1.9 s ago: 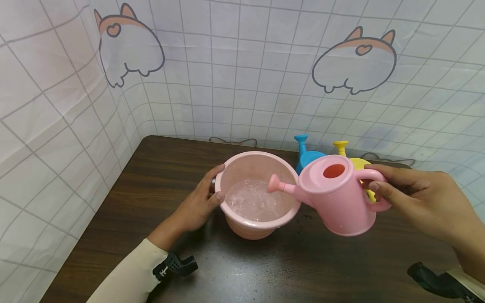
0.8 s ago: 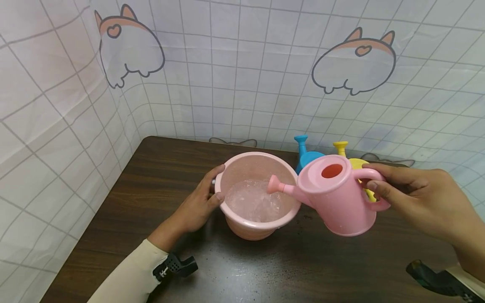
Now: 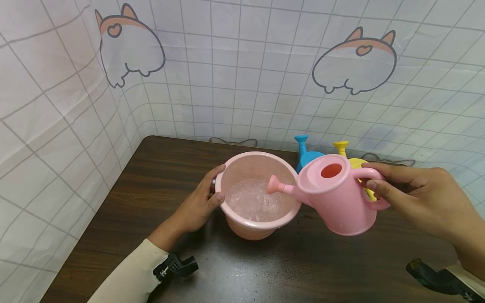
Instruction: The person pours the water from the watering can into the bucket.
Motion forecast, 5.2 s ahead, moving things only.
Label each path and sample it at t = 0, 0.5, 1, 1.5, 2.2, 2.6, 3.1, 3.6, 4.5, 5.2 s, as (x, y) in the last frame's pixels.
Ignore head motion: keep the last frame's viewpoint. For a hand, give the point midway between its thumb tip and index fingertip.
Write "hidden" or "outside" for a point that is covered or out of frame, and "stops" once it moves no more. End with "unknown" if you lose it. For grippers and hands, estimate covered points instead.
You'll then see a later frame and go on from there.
pink watering can: (336, 194) (335, 194) (332, 193) (330, 193) (329, 192) (327, 191) stops
right hand: (359, 175) (358, 176) (355, 176) (353, 175) (350, 173) (347, 173) (345, 173) stops

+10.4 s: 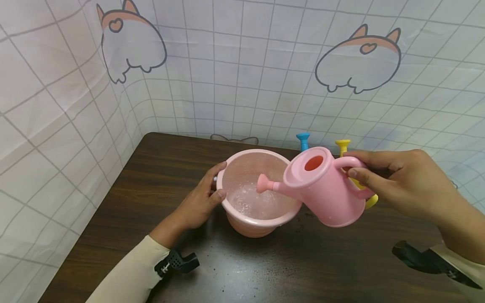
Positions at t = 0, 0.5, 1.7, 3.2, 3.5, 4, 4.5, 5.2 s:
right hand: (341, 167) (341, 168) (341, 163) (336, 156) stops

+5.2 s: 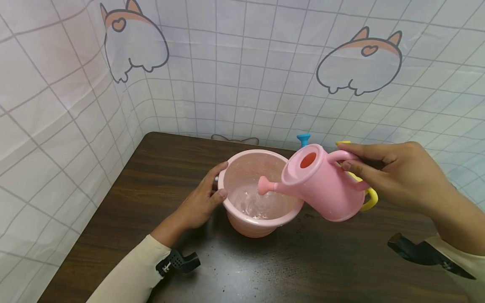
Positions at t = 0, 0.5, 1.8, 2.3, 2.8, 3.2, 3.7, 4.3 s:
right hand: (337, 158) (338, 157) (330, 156) (325, 153) (316, 151) (307, 152) stops

